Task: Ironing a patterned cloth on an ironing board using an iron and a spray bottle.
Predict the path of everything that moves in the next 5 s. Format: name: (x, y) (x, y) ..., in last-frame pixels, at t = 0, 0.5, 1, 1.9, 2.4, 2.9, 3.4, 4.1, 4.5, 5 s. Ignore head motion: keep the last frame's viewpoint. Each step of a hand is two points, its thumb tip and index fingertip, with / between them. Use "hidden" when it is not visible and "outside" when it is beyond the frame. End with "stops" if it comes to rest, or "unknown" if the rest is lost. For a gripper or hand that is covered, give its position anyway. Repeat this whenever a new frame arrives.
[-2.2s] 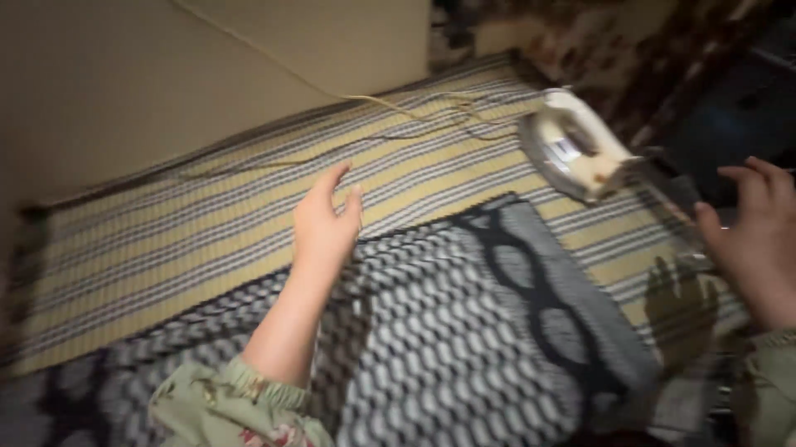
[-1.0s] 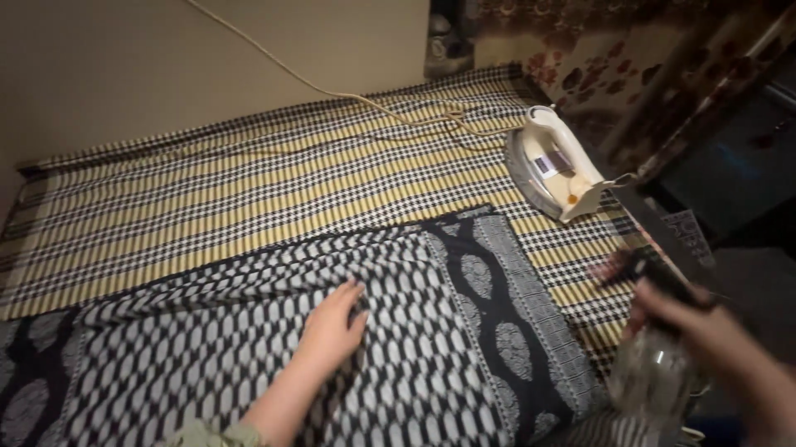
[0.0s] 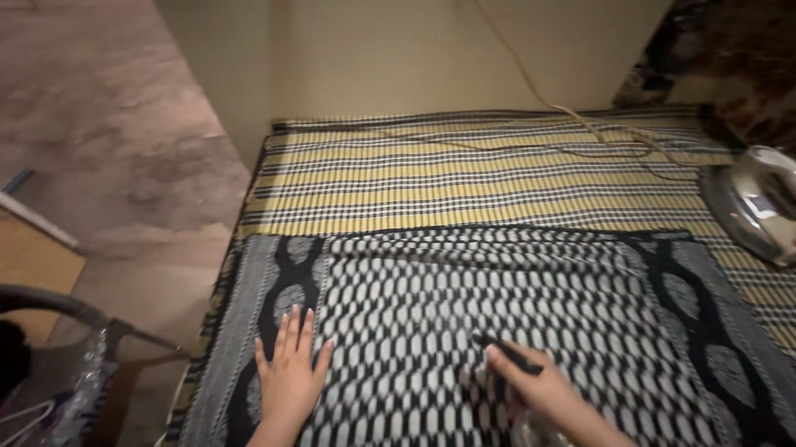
clear spray bottle with black trigger: (529, 416) (407, 390) (424, 434) outside outside outside outside stops
black and white patterned cloth: (479, 338) (479, 338) (479, 338) (479, 338) (479, 338) (479, 338) (479, 338) (468, 316) (491, 315) (491, 315)
left hand: (328, 345)/(307, 311) (245, 382)/(231, 351) (254, 356)/(253, 339) (473, 303)/(462, 286) (612, 311)/(597, 294) (705, 331)/(694, 313) (750, 382)/(748, 350) (666, 374)/(661, 333) (557, 306)/(549, 272) (577, 267)/(562, 241)
right hand: (494, 351)/(493, 357) (348, 332)/(354, 345) (375, 410)/(379, 410) (727, 352)/(706, 360) outside outside outside outside/(792, 442) outside outside

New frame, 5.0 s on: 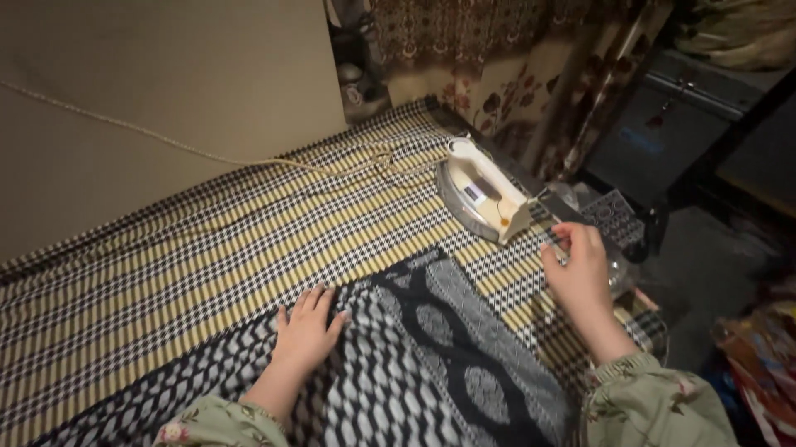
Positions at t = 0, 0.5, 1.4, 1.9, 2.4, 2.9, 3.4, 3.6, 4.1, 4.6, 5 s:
white clothes iron: (481, 192) (481, 192) (478, 196) (514, 236) (513, 390) (502, 399) (498, 333) (497, 332) (502, 333) (499, 332) (506, 342)
black and white patterned cloth: (317, 385) (317, 385) (345, 354) (351, 354) (370, 368) (359, 358) (316, 352) stops
left hand: (343, 315)/(328, 289) (370, 285)/(355, 260) (416, 277)/(408, 264) (427, 264)/(427, 260) (450, 261)/(443, 242) (439, 261)/(433, 257) (436, 350)/(433, 339) (437, 348)/(435, 337) (397, 317)/(400, 321) (237, 289)/(221, 256) (426, 268)/(427, 240)
right hand: (544, 245)/(557, 231) (512, 204)/(524, 178) (497, 189)/(500, 168) (505, 221)/(498, 215) (506, 382)/(511, 372) (487, 397)/(489, 377) (481, 304)/(497, 310) (479, 300)/(494, 310) (482, 300)/(496, 311) (482, 299)/(504, 302) (489, 310)/(503, 321)

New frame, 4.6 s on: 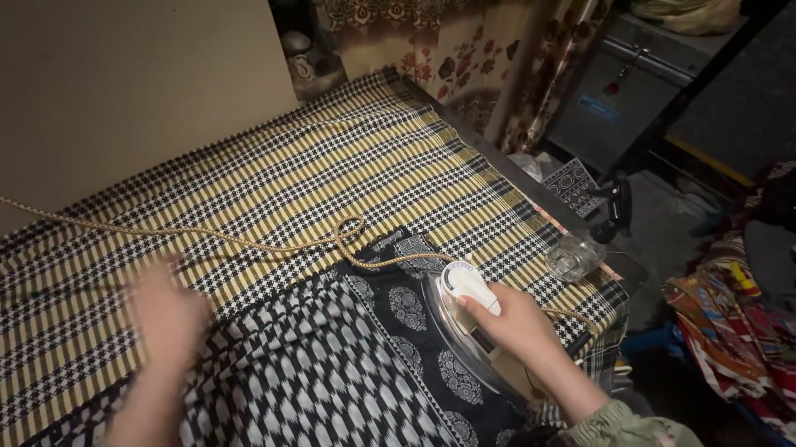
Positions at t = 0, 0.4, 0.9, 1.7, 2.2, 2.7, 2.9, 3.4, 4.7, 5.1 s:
white clothes iron: (480, 327) (489, 336) (489, 348) (465, 301) (434, 273) (426, 263) (423, 261) (436, 297) (353, 310) (339, 327)
black and white patterned cloth: (292, 376) (292, 376) (392, 361) outside stops
left hand: (189, 307)/(165, 272) (402, 263)/(401, 233) (427, 249)/(417, 242) (366, 271)/(355, 257) (355, 274)/(337, 271) (360, 288)/(334, 280) (356, 289)/(336, 285) (325, 298)/(304, 301) (258, 346)/(241, 344) (233, 349)/(217, 354)
right hand: (463, 299)/(484, 296) (470, 311)/(485, 317) (470, 339)/(487, 332) (444, 279)/(463, 290) (412, 247)/(429, 260) (402, 240)/(419, 248) (399, 234)/(415, 239) (413, 309)/(427, 290) (324, 326)/(349, 299) (295, 331)/(324, 309)

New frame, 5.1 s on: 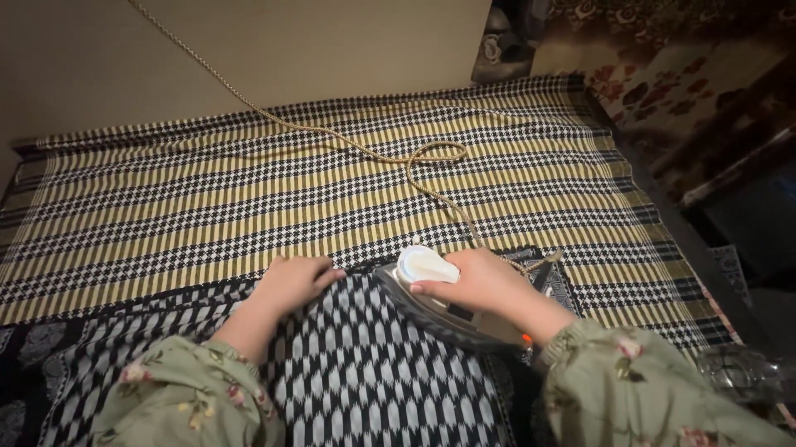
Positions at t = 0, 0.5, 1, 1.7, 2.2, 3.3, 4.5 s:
white clothes iron: (450, 300) (437, 300) (450, 397) (415, 341) (398, 330) (340, 309) (346, 411)
left hand: (343, 276)/(326, 273) (326, 262)/(315, 247) (325, 294)/(321, 277) (280, 277)/(276, 273) (291, 291)/(268, 282) (229, 293)/(215, 287) (237, 340)/(224, 307)
right hand: (416, 285)/(438, 279) (397, 274)/(423, 291) (423, 429)/(444, 390) (375, 339)/(401, 324) (356, 323)/(385, 308) (294, 299)/(328, 296) (302, 402)/(345, 388)

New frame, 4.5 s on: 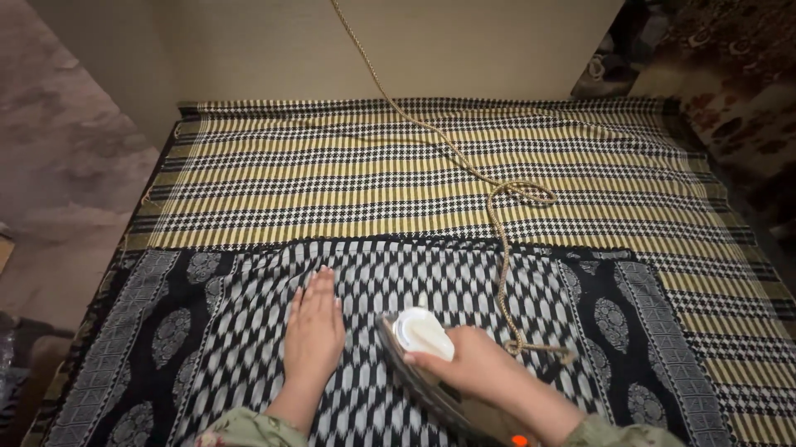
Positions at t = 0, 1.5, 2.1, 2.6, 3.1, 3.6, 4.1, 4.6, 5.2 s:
white clothes iron: (445, 376) (579, 431) (636, 438) (704, 427) (708, 403) (702, 386) (692, 372) (681, 319) (630, 363)
black and white patterned cloth: (392, 348) (392, 348) (392, 348) (392, 348) (392, 348) (392, 348) (471, 281) (437, 293) (437, 293)
left hand: (336, 301)/(326, 272) (461, 335)/(459, 325) (488, 366)/(465, 322) (524, 376)/(501, 328) (592, 357)/(583, 320) (620, 270)/(609, 245) (641, 274)/(638, 266) (557, 270)/(537, 255) (541, 267)/(529, 259)
right hand: (411, 359)/(439, 358) (551, 417)/(569, 418) (614, 422)/(617, 412) (684, 402)/(692, 408) (690, 381)/(697, 389) (683, 365)/(691, 377) (672, 338)/(692, 365) (665, 276)/(674, 303) (612, 351)/(617, 349)

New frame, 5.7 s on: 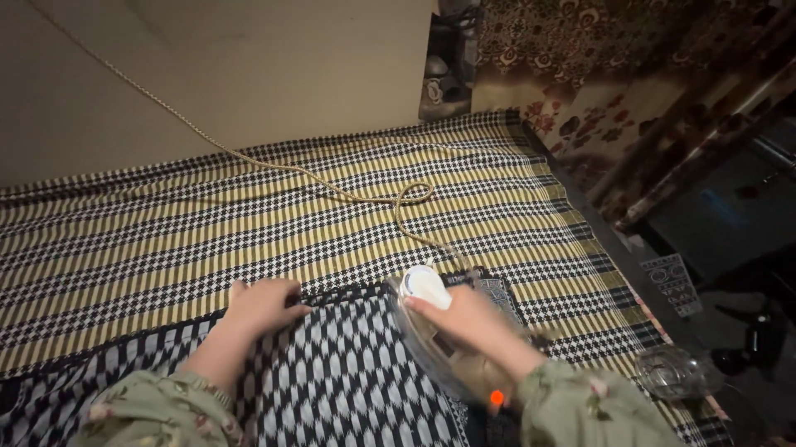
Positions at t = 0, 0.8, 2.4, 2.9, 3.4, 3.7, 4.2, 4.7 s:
white clothes iron: (448, 333) (362, 342) hidden (402, 337) (488, 326) (525, 324) (467, 386) (454, 343)
left hand: (310, 311)/(294, 300) (240, 337)/(225, 323) (209, 344)/(215, 327) (307, 342)/(285, 310) (305, 344)/(283, 312) (305, 345)/(284, 313) (291, 369)/(262, 338) (282, 382)/(236, 364)
right hand: (410, 307)/(431, 320) (319, 327)/(355, 332) unknown

